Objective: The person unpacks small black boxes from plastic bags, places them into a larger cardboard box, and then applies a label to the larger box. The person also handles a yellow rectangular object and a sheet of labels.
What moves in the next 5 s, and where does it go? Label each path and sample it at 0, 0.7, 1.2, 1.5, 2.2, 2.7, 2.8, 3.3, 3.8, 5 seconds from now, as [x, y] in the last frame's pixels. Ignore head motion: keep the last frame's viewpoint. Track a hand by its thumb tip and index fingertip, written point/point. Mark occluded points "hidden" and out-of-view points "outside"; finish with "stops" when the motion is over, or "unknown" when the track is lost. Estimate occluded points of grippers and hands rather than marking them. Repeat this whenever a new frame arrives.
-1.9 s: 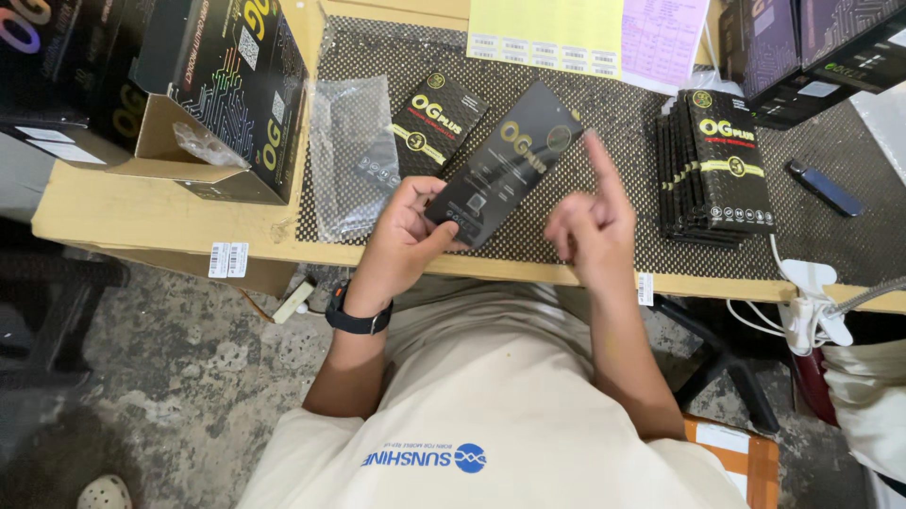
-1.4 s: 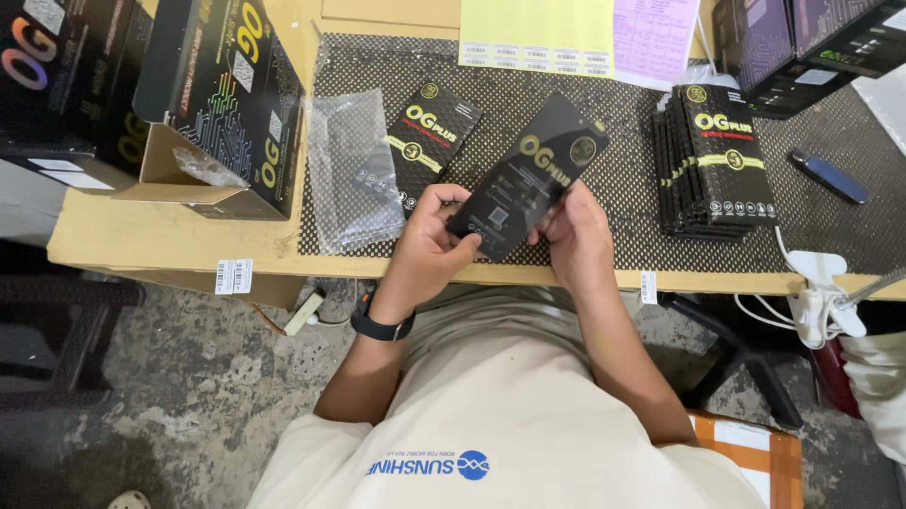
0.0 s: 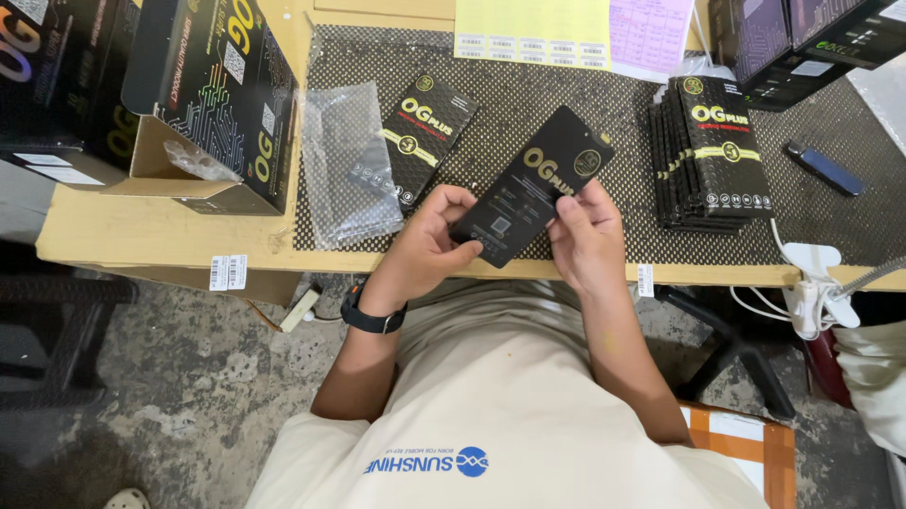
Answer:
phone screen with black front and yellow back: [532, 187] [536, 189] [532, 159] [517, 158] [454, 158] [457, 162] [467, 166] [485, 176] [483, 168] [457, 220]
left hand: [485, 254]/[475, 211] [484, 250]/[478, 212] [484, 235]/[466, 193] [497, 241]/[489, 177] [457, 258]/[440, 174] [459, 260]/[445, 179] [468, 253]/[458, 179] [479, 247]/[475, 185] [473, 245]/[468, 178] [469, 229]/[490, 210]
right hand: [561, 207]/[565, 179] [616, 204]/[570, 196] [524, 233]/[516, 211] [500, 255]/[504, 213] [482, 283]/[470, 265] [494, 286]/[480, 253] [495, 282]/[484, 239] [488, 277]/[477, 223] [483, 278]/[478, 216] [580, 340]/[555, 303]

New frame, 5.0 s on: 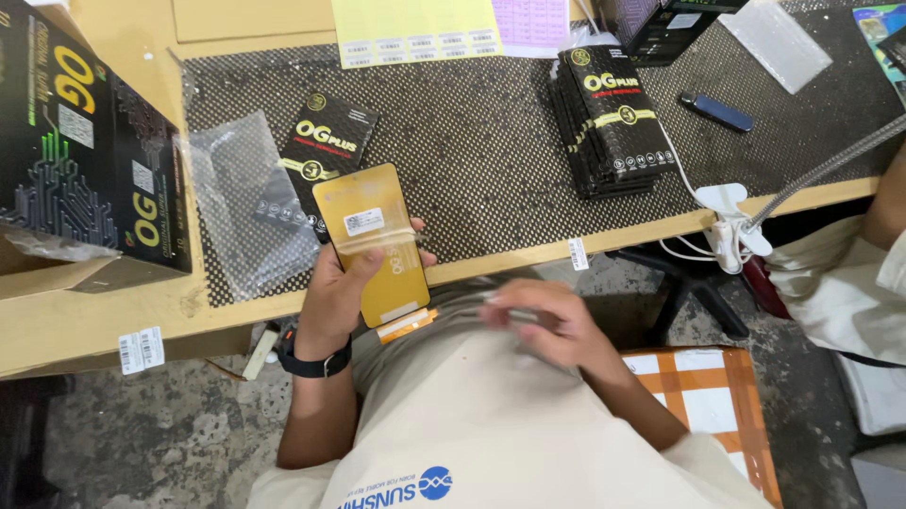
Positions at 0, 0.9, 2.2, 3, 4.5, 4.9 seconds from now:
phone screen with black front and yellow back: [372, 246] [357, 248] [353, 241] [485, 225] [612, 196] [620, 202]
clear plastic sleeve: [252, 205] [252, 205] [252, 205] [252, 205] [368, 260] [440, 293]
small white barcode label: [578, 253] [474, 296] [348, 241] hidden hidden hidden
left hand: [385, 253]/[405, 227] [342, 243]/[388, 221] [312, 244]/[373, 206] [510, 284]/[453, 185] [364, 266]/[355, 237] [427, 296]/[426, 261]
right hand: [520, 337]/[491, 305] [491, 304]/[502, 294] [420, 230]/[456, 226] [456, 310]/[464, 253] [572, 257]/[597, 205] [582, 269]/[607, 206]

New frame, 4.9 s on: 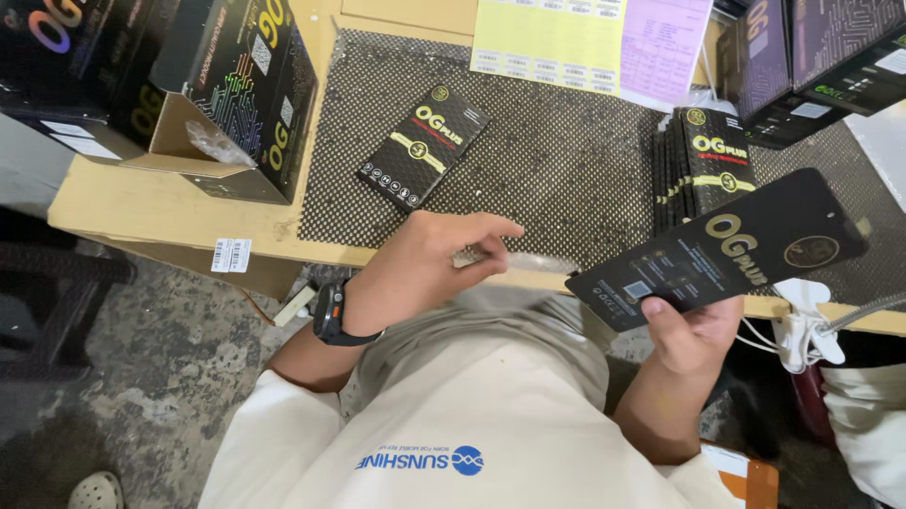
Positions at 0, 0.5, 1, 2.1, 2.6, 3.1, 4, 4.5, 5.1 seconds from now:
phone screen with black front and yellow back: [716, 250] [723, 247] [664, 223] [578, 270] [572, 310] [591, 311] [592, 308] [600, 309] [655, 303]
clear plastic sleeve: [517, 280] [522, 304] [554, 301] [579, 260] [570, 302] [589, 305] [588, 304] [598, 305] [658, 298]
slim black OG Plus box: [423, 146] [423, 146] [423, 146] [423, 146] [423, 146] [423, 146] [423, 146] [423, 146] [463, 205]
left hand: [508, 276]/[520, 243] [524, 276]/[552, 261] [552, 298]/[565, 264] [569, 297]/[581, 253] [535, 289]/[559, 282] [504, 279]/[517, 277] [536, 284]/[548, 285] [521, 273]/[543, 258] [493, 259]/[490, 178]
right hand: [656, 304]/[699, 252] [666, 305]/[684, 260] [615, 286]/[616, 247] [655, 260]/[651, 238] [651, 301]/[631, 249] [671, 309]/[660, 301] [691, 328]/[672, 311] [668, 305]/[668, 304] [729, 313]/[737, 309]

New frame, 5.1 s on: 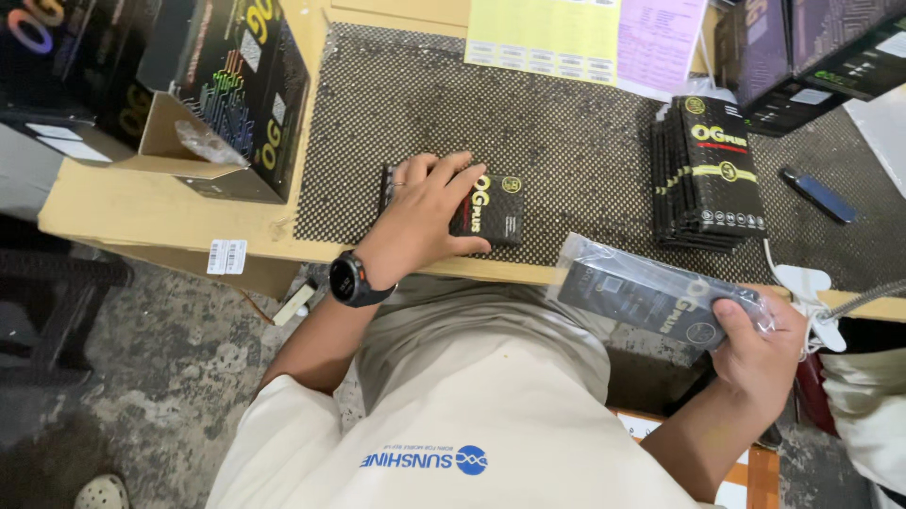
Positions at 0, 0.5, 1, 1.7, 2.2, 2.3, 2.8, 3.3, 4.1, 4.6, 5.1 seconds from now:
phone screen with black front and yellow back: [651, 298] [629, 302] [636, 307] hidden hidden hidden hidden hidden hidden hidden hidden
clear plastic sleeve: [654, 294] [637, 299] [653, 295] [767, 220] hidden hidden hidden hidden hidden hidden hidden
slim black OG Plus box: [456, 205] [491, 239] [556, 272] [704, 230] [738, 151] [734, 145] [732, 139] [698, 127] [526, 224] [516, 217] [517, 228]
stack of slim black OG Plus boxes: [709, 171] [709, 171] [709, 171] [709, 171] [709, 171] [709, 171] [706, 154] [686, 135] [530, 176] [533, 167] [532, 179]
left hand: [488, 258]/[482, 177] [504, 301]/[542, 221] [539, 324]/[602, 251] [688, 311]/[716, 176] [728, 193]/[716, 125] [729, 192]/[698, 131] [733, 192]/[686, 131] [698, 210]/[659, 132] [493, 236]/[446, 135] [475, 235]/[470, 141] [472, 250]/[478, 148]
right hand: [725, 306]/[733, 303] [698, 300]/[705, 297] [641, 286]/[646, 278] [622, 302]/[640, 274] [759, 188]/[775, 165] [756, 185]/[768, 158] [751, 186]/[733, 186] [725, 194]/[734, 150] [529, 239]/[546, 184] [507, 241]/[586, 176] [513, 260]/[590, 206]

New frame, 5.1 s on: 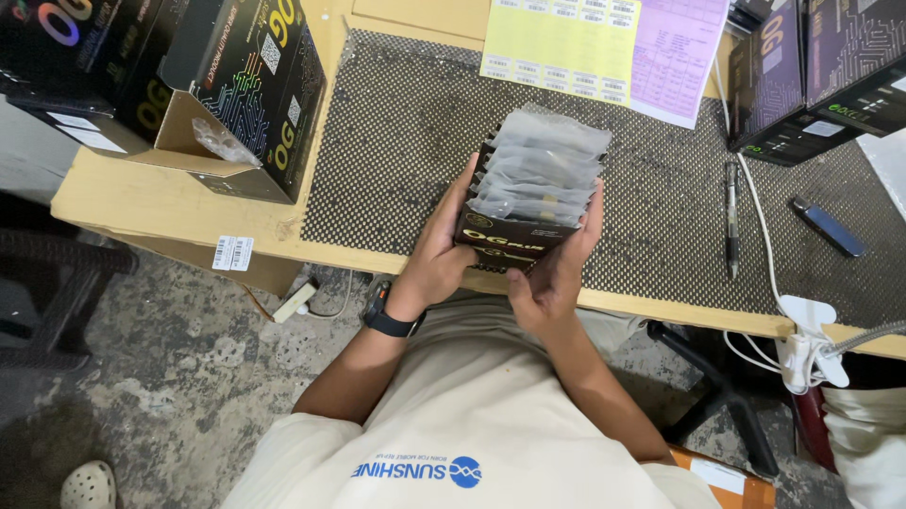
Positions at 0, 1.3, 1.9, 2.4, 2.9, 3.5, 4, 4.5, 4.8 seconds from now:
slim black OG Plus box: [512, 243] [508, 244] [526, 228] [708, 251] [817, 368] [739, 173] [621, 156] [537, 182] [546, 211]
stack of slim black OG Plus boxes: [531, 195] [524, 200] [533, 197] [701, 208] [812, 313] [730, 91] [633, 90] [536, 145] [541, 169]
open black OG cardboard box: [241, 102] [241, 102] [241, 102] [317, 96] [498, 150] [498, 150] [498, 150] [543, 144] [559, 156]
strip of bubble wrap: [225, 141] [225, 141] [225, 141] [218, 52] [491, 132] [512, 167] [373, 315] [477, 279] [478, 304]
left hand: [468, 262]/[479, 162] [466, 264]/[472, 173] [218, 210]/[157, 188] [396, 52]/[401, 44] [638, 252]/[620, 215] [472, 140]/[471, 141] [341, 203]/[371, 184] [438, 147]/[416, 189] [447, 155]/[447, 189]
right hand: [507, 275]/[584, 226] [507, 264]/[588, 193] [502, 256]/[527, 209] [683, 272]/[669, 209] [826, 386]/[800, 268] [657, 208]/[684, 192] [588, 191]/[642, 107] [569, 221]/[596, 123] [553, 268]/[607, 159]

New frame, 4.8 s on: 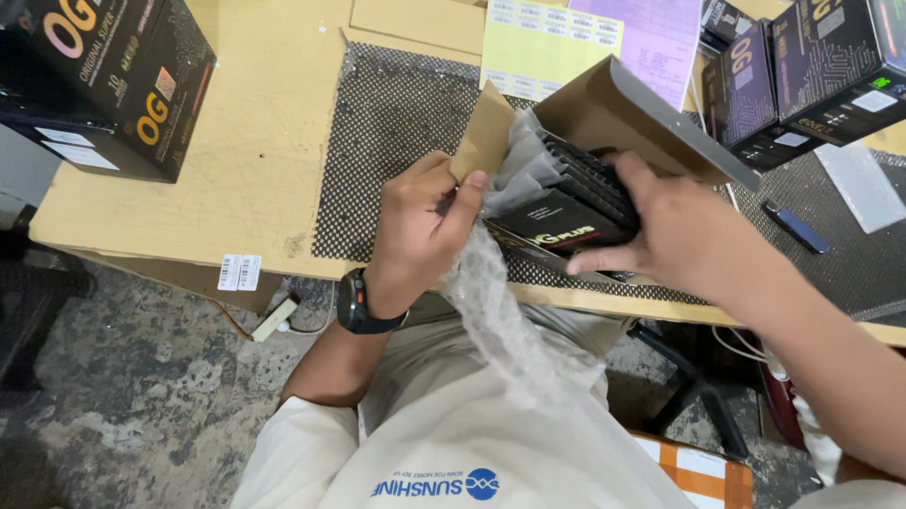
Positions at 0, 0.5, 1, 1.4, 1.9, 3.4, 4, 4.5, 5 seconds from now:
slim black OG Plus box: [559, 230] [511, 230] [502, 199] hidden hidden hidden hidden hidden hidden
stack of slim black OG Plus boxes: [562, 194] [522, 203] [508, 189] [508, 200] [511, 209] [565, 216] stops
open black OG cardboard box: [587, 184] [561, 189] [562, 180] stops
strip of bubble wrap: [510, 325] [449, 348] [478, 300] [431, 335] [441, 332] [559, 162] [553, 173] [560, 181] hidden
left hand: [481, 183]/[474, 214] [444, 191]/[429, 237] [461, 194]/[423, 128] [471, 237]/[493, 194] [479, 236]/[503, 172] [525, 144]/[530, 162] [510, 163]/[512, 180] [549, 199]/[522, 211] [545, 196]/[522, 200]
right hand: [570, 285]/[614, 181] [521, 266]/[532, 178] [507, 235]/[520, 169] [489, 254]/[524, 165] [504, 253]/[533, 181] [604, 174]/[581, 145] [589, 201]/[555, 174] [598, 214]/[583, 197] [590, 213]/[580, 194]

